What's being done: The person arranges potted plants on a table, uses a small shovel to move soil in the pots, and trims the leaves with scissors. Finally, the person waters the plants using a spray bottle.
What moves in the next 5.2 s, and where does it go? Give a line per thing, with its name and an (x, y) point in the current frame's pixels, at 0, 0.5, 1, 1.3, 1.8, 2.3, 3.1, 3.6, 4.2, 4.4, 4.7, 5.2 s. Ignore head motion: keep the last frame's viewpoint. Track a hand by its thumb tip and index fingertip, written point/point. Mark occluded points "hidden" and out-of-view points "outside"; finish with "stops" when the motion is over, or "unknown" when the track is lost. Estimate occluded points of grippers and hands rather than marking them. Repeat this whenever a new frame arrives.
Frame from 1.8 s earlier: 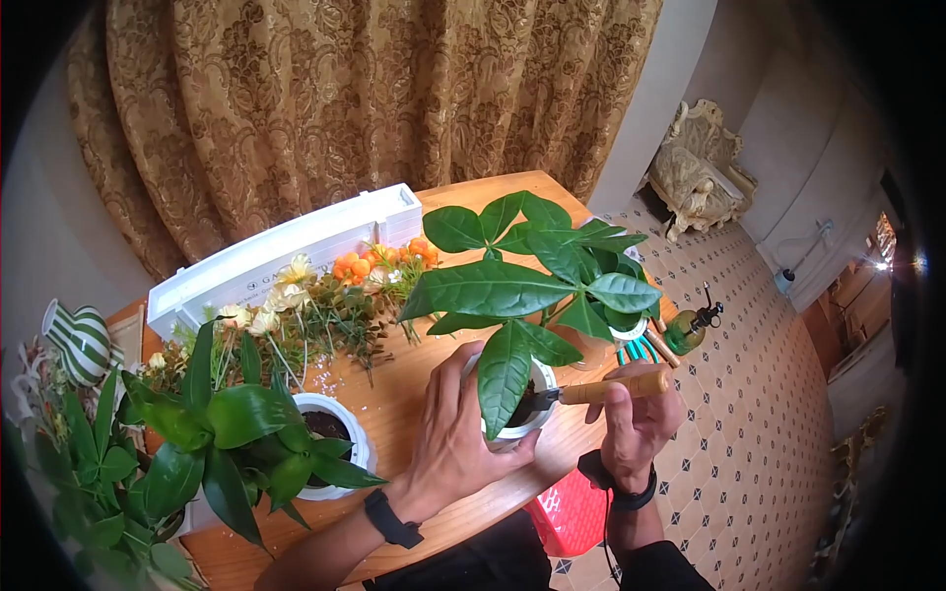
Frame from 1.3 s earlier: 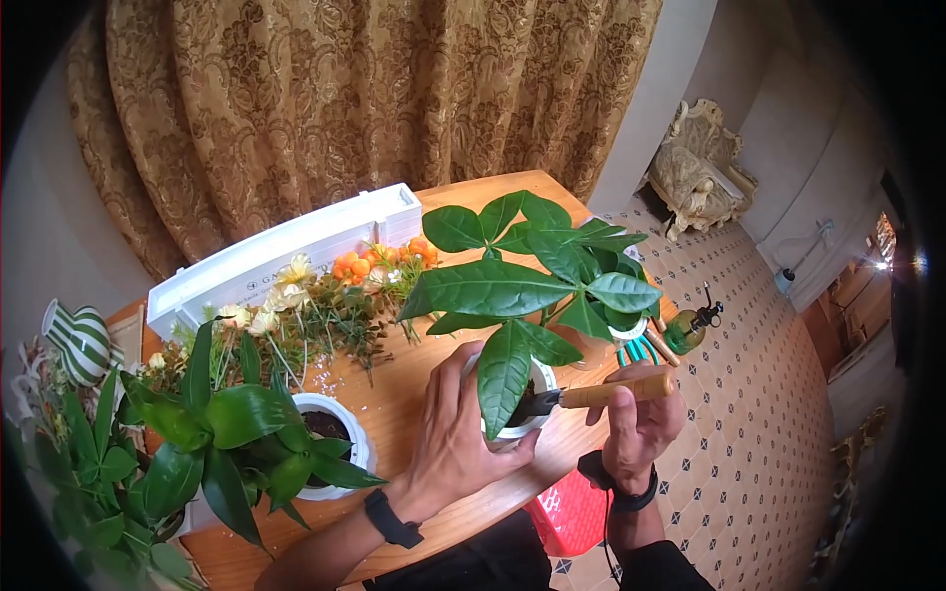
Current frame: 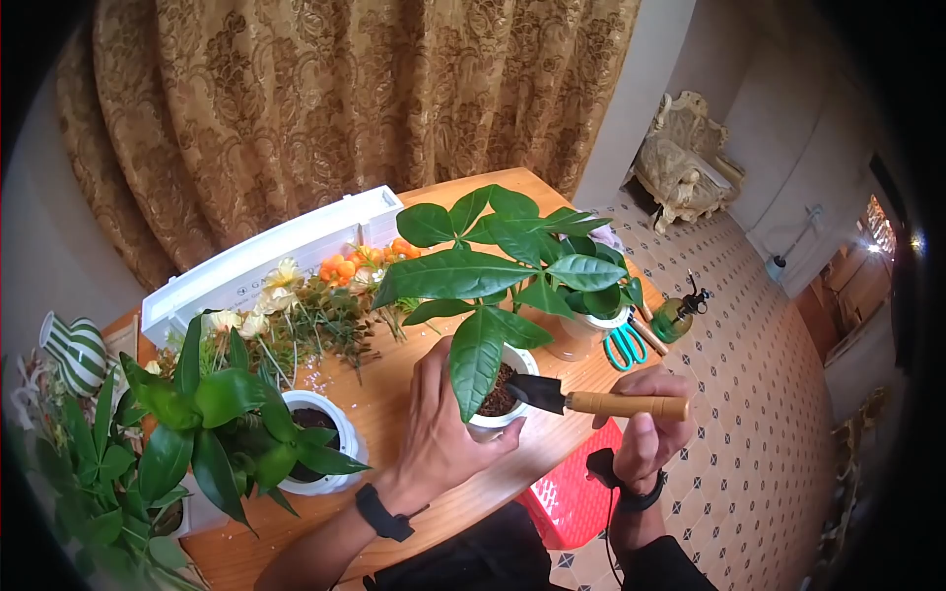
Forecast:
small shovel with wooden handle: (594, 402) (558, 419) (561, 412) (574, 411) (563, 409) (592, 377) (573, 346) (578, 343) (589, 379) (577, 400) (563, 391) (569, 386)
right hand: (636, 408)/(634, 388) (575, 439)/(575, 404) (576, 434)/(577, 398) (598, 431)/(605, 393) (577, 428)/(591, 388) (642, 366)/(638, 356) (608, 316)/(605, 306) (611, 306)/(614, 305) (643, 371)/(631, 351) (608, 407)/(605, 378) (575, 406)/(578, 376) (587, 394)/(592, 369)

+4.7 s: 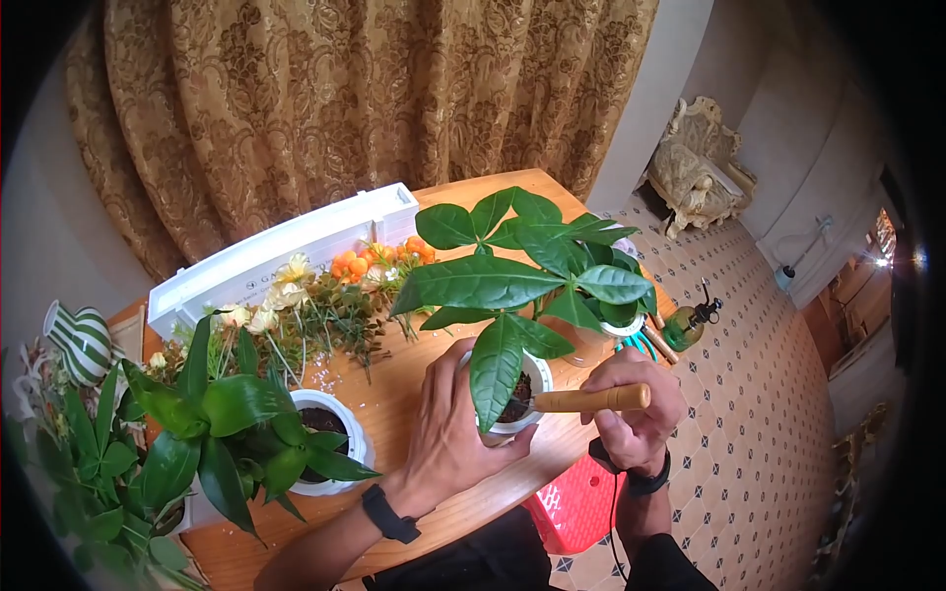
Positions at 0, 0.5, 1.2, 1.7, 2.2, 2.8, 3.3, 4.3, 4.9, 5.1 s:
small shovel with wooden handle: (579, 400) (585, 395) (594, 406) (627, 388) (626, 393) (649, 429) (651, 450) (631, 436) (601, 438) (600, 432)
left hand: (528, 430)/(492, 354) (526, 433)/(490, 355) (525, 433)/(490, 355) (528, 434)/(489, 354) (532, 432)/(502, 356) (529, 429)/(490, 355) (509, 463)/(451, 384) (430, 517)/(381, 476) (424, 548)/(386, 504) (434, 547)/(400, 500)
right hand: (590, 416)/(595, 385) (603, 404)/(608, 379) (632, 413)/(629, 387) (686, 379)/(673, 366) (683, 370)/(669, 368) (700, 415)/(687, 419) (700, 440)/(683, 439) (686, 408)/(667, 410) (668, 390)/(643, 398) (668, 391)/(645, 394)

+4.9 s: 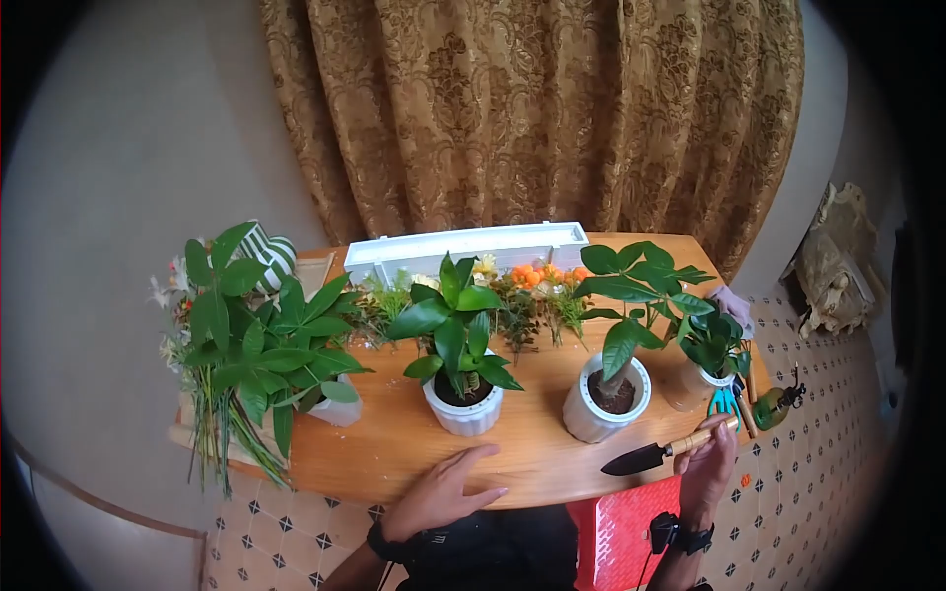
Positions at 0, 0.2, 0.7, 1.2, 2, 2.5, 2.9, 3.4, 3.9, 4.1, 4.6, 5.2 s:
small shovel with wooden handle: (668, 449) (669, 442) (703, 444) (742, 457) (782, 393) (761, 370) (749, 378) stops
left hand: (504, 489)/(494, 446) (511, 492)/(506, 447) (564, 462)/(553, 384) (590, 451)/(570, 369) (713, 429)/(687, 369) (724, 395)/(711, 363) (722, 392)/(715, 369) (721, 391)/(717, 367) (724, 389)/(716, 367) (722, 391)/(711, 369) stops
right hand: (728, 424)/(709, 427) (726, 424)/(710, 423) (754, 442)/(738, 441) (777, 483)/(765, 468) (786, 395)/(791, 390) (751, 370)/(762, 362) (739, 380)/(752, 371) stops

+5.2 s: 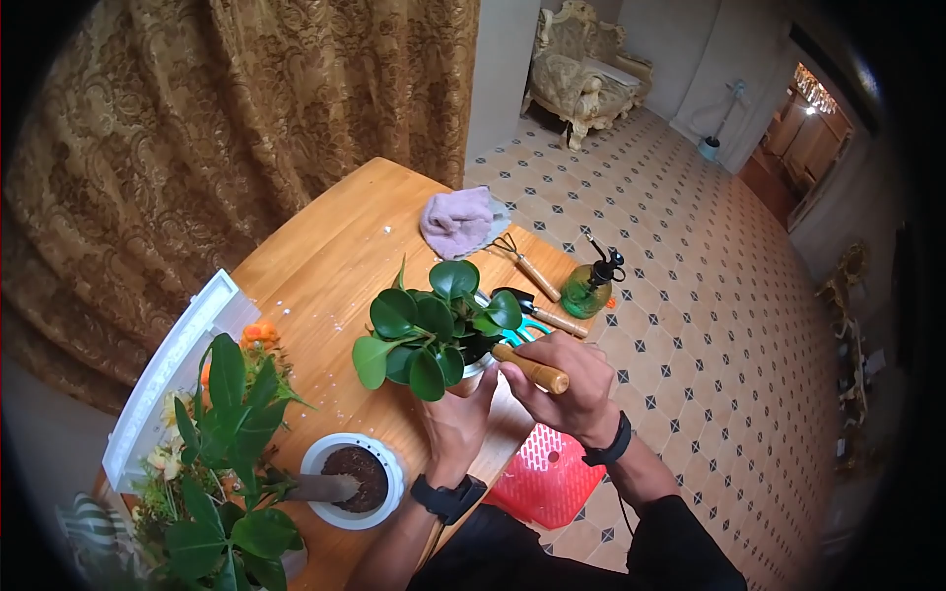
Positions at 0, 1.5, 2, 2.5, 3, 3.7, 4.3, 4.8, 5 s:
small shovel with wooden handle: (522, 365) (523, 354) (522, 358) (533, 331) (533, 334) (550, 351) (595, 361) (546, 384) (532, 387)
left hand: (496, 366)/(460, 348) (497, 366)/(462, 342) (498, 367)/(461, 343) (499, 365)/(461, 341) (498, 363)/(455, 337) (495, 367)/(454, 342) (499, 368)/(450, 343) (498, 371)/(439, 342) (495, 371)/(435, 342)
right hand: (503, 368)/(522, 354) (516, 355)/(529, 345) (517, 356)/(530, 349) (522, 325)/(537, 326) (515, 329)/(534, 327) (545, 345)/(563, 345) (646, 326)/(634, 344) (535, 387)/(554, 375) (518, 389)/(541, 378)

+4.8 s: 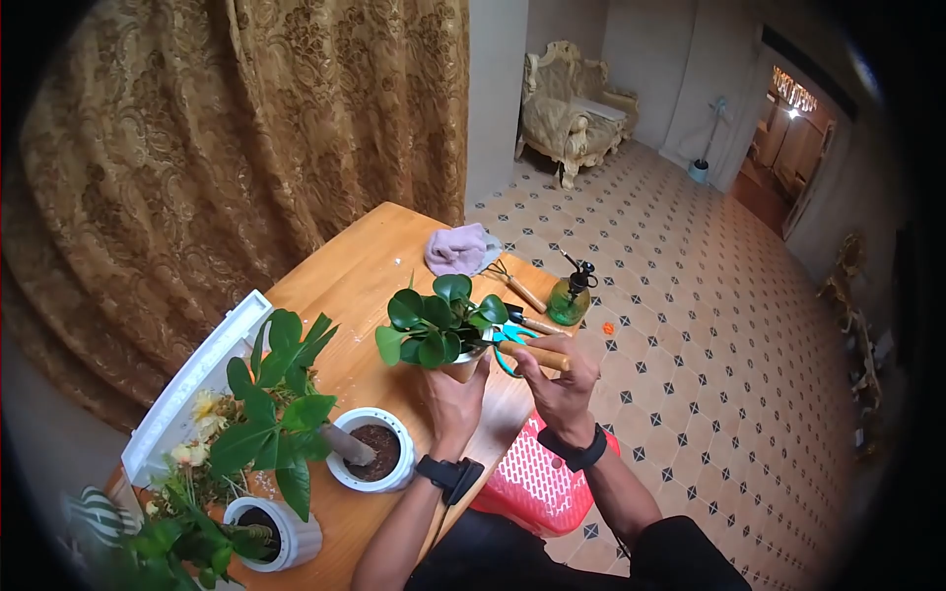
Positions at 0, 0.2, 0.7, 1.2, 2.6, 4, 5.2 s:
small shovel with wooden handle: (525, 353) (512, 353) (515, 348) (553, 343) (564, 389) (535, 313) (537, 313)
left hand: (490, 357)/(442, 338) (488, 358)/(439, 337) (486, 357)/(439, 337) (486, 360)/(437, 337) (375, 589)/(361, 589) (377, 573)/(369, 566) (372, 575)/(366, 565)
right hand: (515, 356)/(530, 346) (502, 356)/(519, 345) (507, 348)/(519, 341) (581, 327)/(579, 339) (587, 402)/(587, 391) (556, 333)/(563, 319) (529, 364)/(546, 359)

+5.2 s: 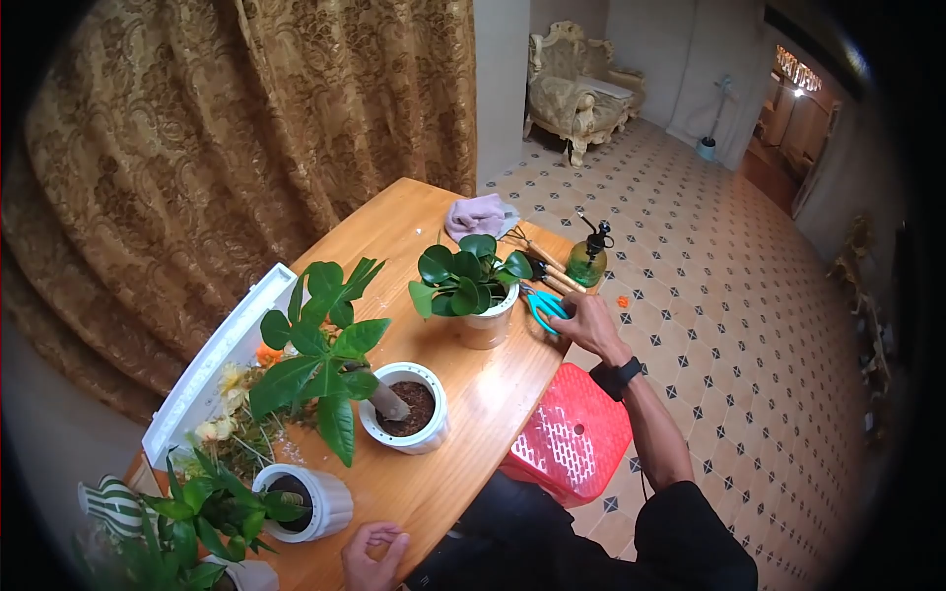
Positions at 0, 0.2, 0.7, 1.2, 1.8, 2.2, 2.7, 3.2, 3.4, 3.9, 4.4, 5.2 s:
teal-handled scissors: (542, 304) (561, 293) (574, 313) (554, 320) (547, 325) (556, 319) (543, 246) (539, 244) (539, 241) (543, 240) (530, 223) (509, 233)
left hand: (405, 539)/(398, 530) (404, 539)/(397, 529) (502, 490)/(483, 466) (522, 326)/(457, 307) (520, 308)/(471, 292) (520, 307)/(477, 292) stops
right hand: (553, 321)/(569, 317) (576, 307)/(579, 316) (585, 334)/(574, 335) (562, 349)/(562, 337) (557, 355)/(561, 337) (566, 344)/(567, 333) (566, 254)/(572, 249) (553, 250)/(571, 245) (556, 246)/(571, 240) (558, 244)/(570, 234) (549, 228)/(554, 221) (528, 231)/(528, 230)

